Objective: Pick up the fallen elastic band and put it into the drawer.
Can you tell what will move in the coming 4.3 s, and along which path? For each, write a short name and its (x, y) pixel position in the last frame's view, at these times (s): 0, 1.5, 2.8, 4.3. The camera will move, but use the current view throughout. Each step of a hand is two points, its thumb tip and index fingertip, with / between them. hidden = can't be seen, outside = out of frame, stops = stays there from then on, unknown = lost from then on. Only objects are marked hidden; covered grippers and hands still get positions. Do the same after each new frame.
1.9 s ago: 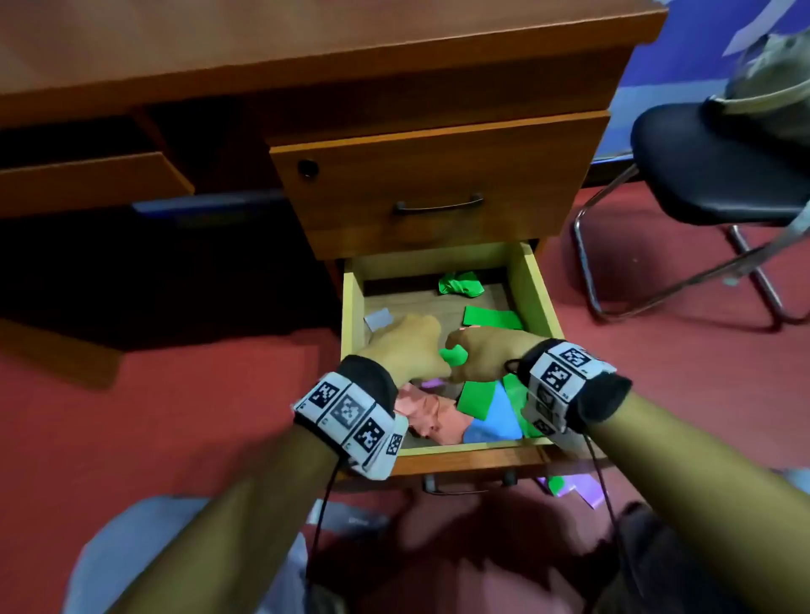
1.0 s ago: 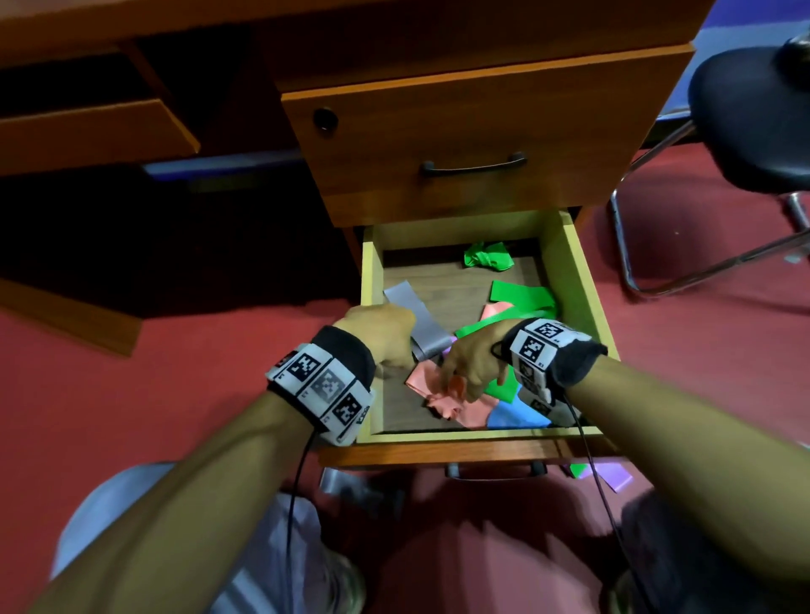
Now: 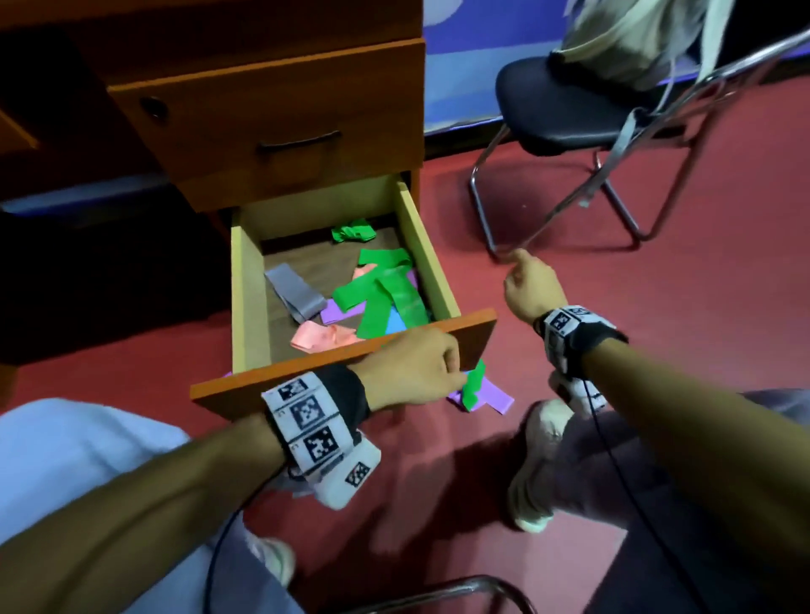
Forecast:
bunch of purple, blue and green bands: (471, 390) (461, 422) (248, 300) (280, 330)
bunch of grey and purple bands: hidden hidden (184, 403) (217, 418)
blue elastic band: hidden (439, 412) (249, 278) (242, 284)
green elastic band: (473, 384) (476, 449) (285, 337) (304, 347)
left hand: (459, 376)/(449, 375) (410, 435)/(398, 408) (332, 474)/(280, 471) (244, 423)/(235, 415)
right hand: (509, 279)/(504, 266) (444, 408)/(452, 412) (217, 319)/(252, 299) (230, 303)/(245, 286)

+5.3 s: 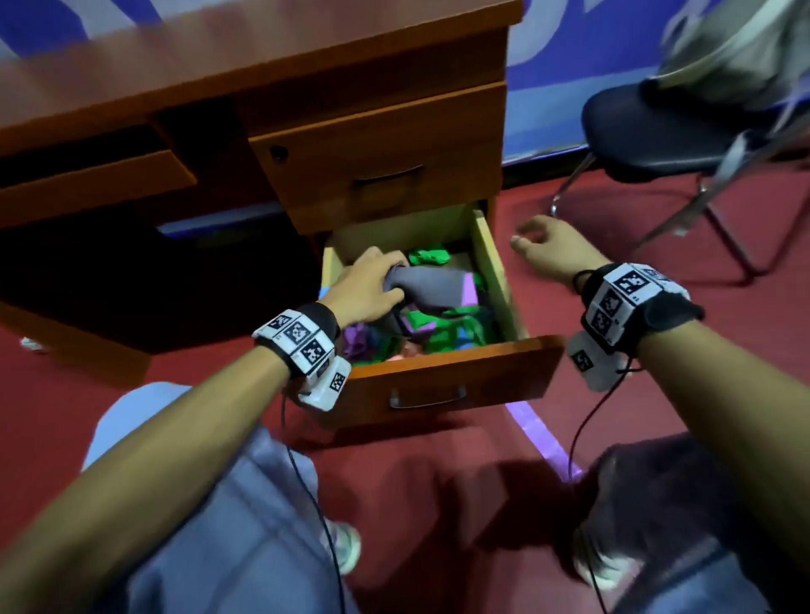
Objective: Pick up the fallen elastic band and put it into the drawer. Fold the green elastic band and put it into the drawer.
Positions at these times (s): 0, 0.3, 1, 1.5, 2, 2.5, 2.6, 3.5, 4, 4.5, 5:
green elastic band: (429, 257) (429, 257) (429, 257) (429, 257) (429, 257) (429, 257) (429, 257) (429, 257) (417, 256) (417, 259) (392, 245)
bunch of grey and purple bands: (433, 286) (456, 324) (467, 325) (466, 325) (439, 323) stops
purple elastic band: (543, 439) (543, 439) (530, 420) (524, 422) (550, 251) (394, 266) (401, 290) stops
blue elastic band: (327, 296) (327, 296) (327, 296) (327, 296) (327, 296) (333, 304) (333, 303) (400, 329) stops
left hand: (399, 297)/(404, 279) (448, 316)/(432, 288) (473, 319)/(468, 304) (472, 313)/(467, 300) (403, 308)/(390, 290) (315, 321)/(314, 289) (321, 318)/(316, 287) (365, 312)/(393, 304) (349, 301)/(358, 300) (342, 287)/(349, 286) (384, 260)/(387, 243)
right hand: (511, 240)/(516, 236) (560, 311)/(568, 307) (525, 441)/(541, 429) (517, 439)/(527, 444) (565, 267)/(568, 247) (393, 254)/(410, 226) (403, 260)/(419, 244) (429, 239)/(446, 252) (413, 277)/(421, 256) (403, 270)/(416, 258) (392, 265)/(397, 250)

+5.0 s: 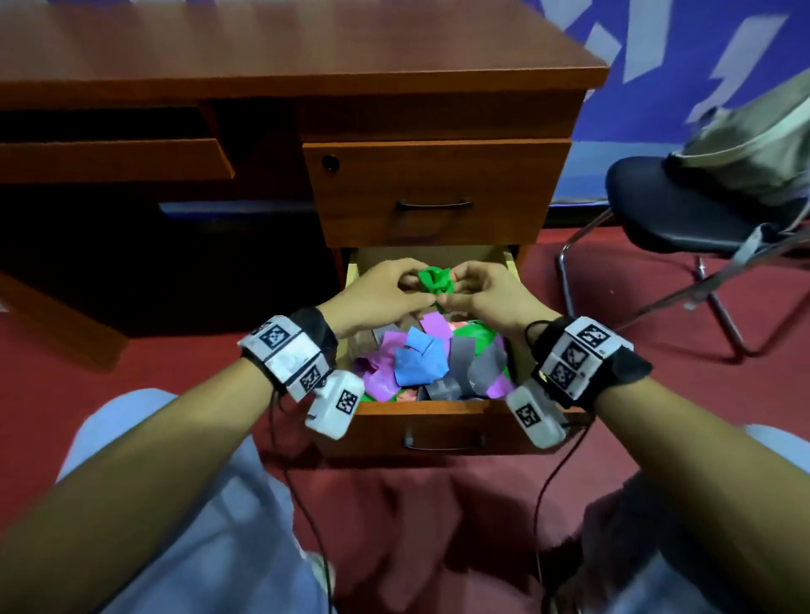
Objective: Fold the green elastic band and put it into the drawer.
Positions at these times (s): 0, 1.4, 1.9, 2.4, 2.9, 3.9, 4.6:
green elastic band: (435, 280) (441, 279) (424, 269) (431, 263) (447, 292) (427, 276) (490, 264)
left hand: (432, 296)/(435, 278) (438, 299)/(428, 282) (424, 280)/(411, 273) (416, 263)/(416, 271) (433, 279)/(436, 280) (399, 296)/(384, 299) (396, 387)/(414, 349)
right hand: (437, 302)/(445, 288) (446, 291)/(454, 284) (431, 287)/(435, 284) (424, 279)/(448, 297) (452, 280)/(471, 301) (453, 297)/(469, 309) (440, 312)/(453, 321)

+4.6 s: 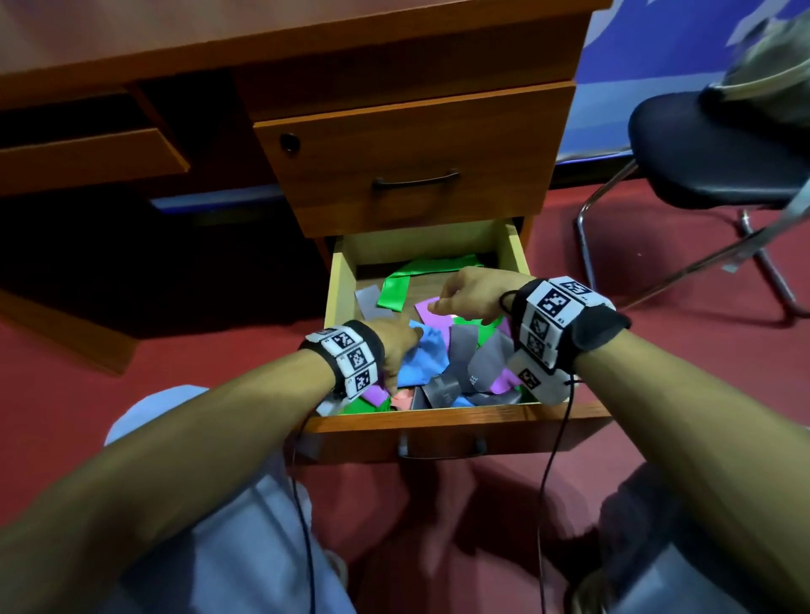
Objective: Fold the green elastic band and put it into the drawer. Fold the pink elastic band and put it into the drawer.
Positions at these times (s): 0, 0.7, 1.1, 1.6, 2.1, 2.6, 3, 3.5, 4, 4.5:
pink elastic band: (402, 399) (402, 399) (409, 383) (419, 289) (386, 264) (393, 263) (399, 260) (402, 285) (378, 269) (386, 279)
blue elastic band: (424, 354) (403, 292) stops
green elastic band: (363, 406) (363, 406) (363, 406) (409, 319) (399, 321) (378, 339) (400, 342) (404, 372) stops
left hand: (391, 388)/(410, 342) (389, 393)/(397, 383) (402, 386)/(394, 373) (406, 290)/(421, 291) (385, 264)/(379, 273) (363, 263)/(356, 263) (389, 259)/(381, 260) (409, 265)/(394, 269) (365, 252)/(380, 252) (361, 276)/(367, 271)
right hand: (429, 305)/(447, 312) (441, 308)/(459, 315) (443, 309)/(458, 317) (412, 303)/(410, 282) (391, 269)/(391, 272) (379, 271)/(394, 275) (402, 259)/(430, 292) (406, 266)/(401, 257) (390, 273)/(407, 286) (431, 315)/(439, 320)

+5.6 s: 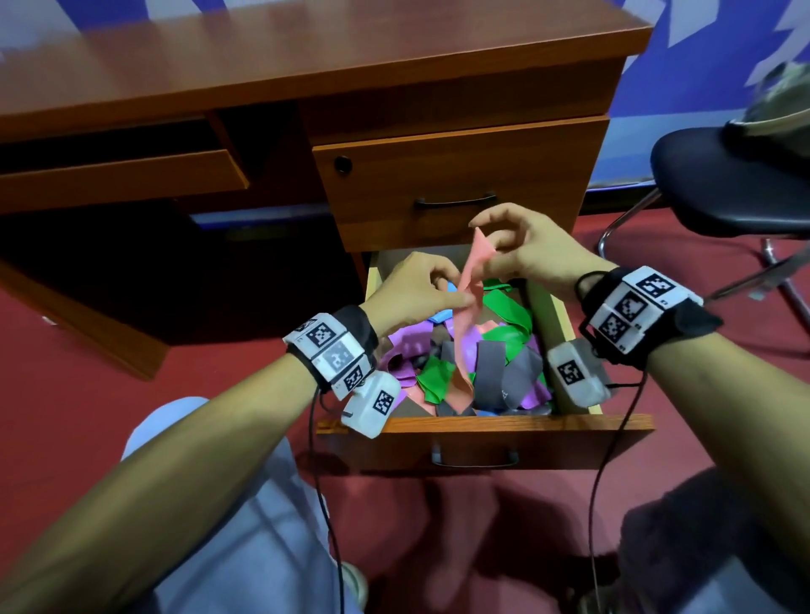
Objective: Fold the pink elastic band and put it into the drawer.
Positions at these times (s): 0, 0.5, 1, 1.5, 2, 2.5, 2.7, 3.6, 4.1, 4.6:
pink elastic band: (468, 297) (464, 250) (453, 308) (446, 308) (430, 311) (438, 316) (434, 316) (430, 323) (440, 316) (433, 308)
pink elastic band: hidden (486, 326) (486, 326) (486, 326) (486, 326) hidden hidden (456, 316) (473, 311) (461, 317)
left hand: (471, 297)/(456, 292) (473, 262)/(438, 228) (459, 263)/(460, 257) (458, 268)/(449, 262) (429, 264)/(423, 273) (435, 275)/(430, 281) (433, 277)/(428, 282) (435, 283)/(428, 289) (430, 286)/(429, 287) (428, 272)/(426, 273)
right hand: (481, 281)/(475, 235) (476, 272)/(476, 238) (467, 289)/(464, 245) (462, 285)/(453, 254) (457, 279)/(451, 272) (480, 328)/(493, 329) (477, 326)/(484, 323) (453, 275)/(455, 280) (466, 248)/(473, 262) (442, 261)/(440, 280)

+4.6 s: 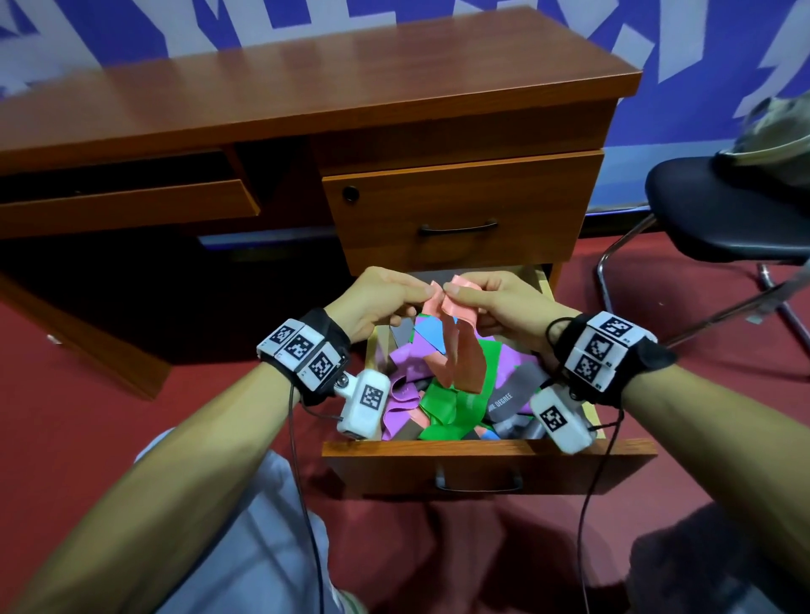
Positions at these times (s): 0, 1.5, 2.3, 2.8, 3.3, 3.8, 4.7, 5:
pink elastic band: (437, 332) (442, 333) (441, 335) (442, 338) (398, 308) (397, 317) (398, 321) (393, 310)
pink elastic band: (466, 342) (456, 343) (454, 346) (455, 348) (398, 315) (393, 325) (394, 331) (388, 323)
pink elastic band: (419, 418) (419, 418) (419, 418) (419, 418) (419, 418) (419, 418) (425, 423) (400, 376)
green elastic band: (443, 406) (443, 406) (443, 406) (443, 406) (451, 413) (469, 421) stops
left hand: (432, 296)/(430, 297) (433, 299)/(434, 299) (434, 301)/(435, 301) (429, 306)/(428, 304) (393, 261)/(396, 274) (385, 281)/(397, 284) (387, 287)/(399, 288) (377, 285)/(393, 284)
right hand: (447, 287)/(445, 305) (447, 298)/(441, 299) (445, 300)/(440, 301) (441, 300)/(446, 295) (438, 401)/(420, 400) (435, 409)/(434, 402) (430, 425)/(427, 406) (426, 349)/(417, 354)

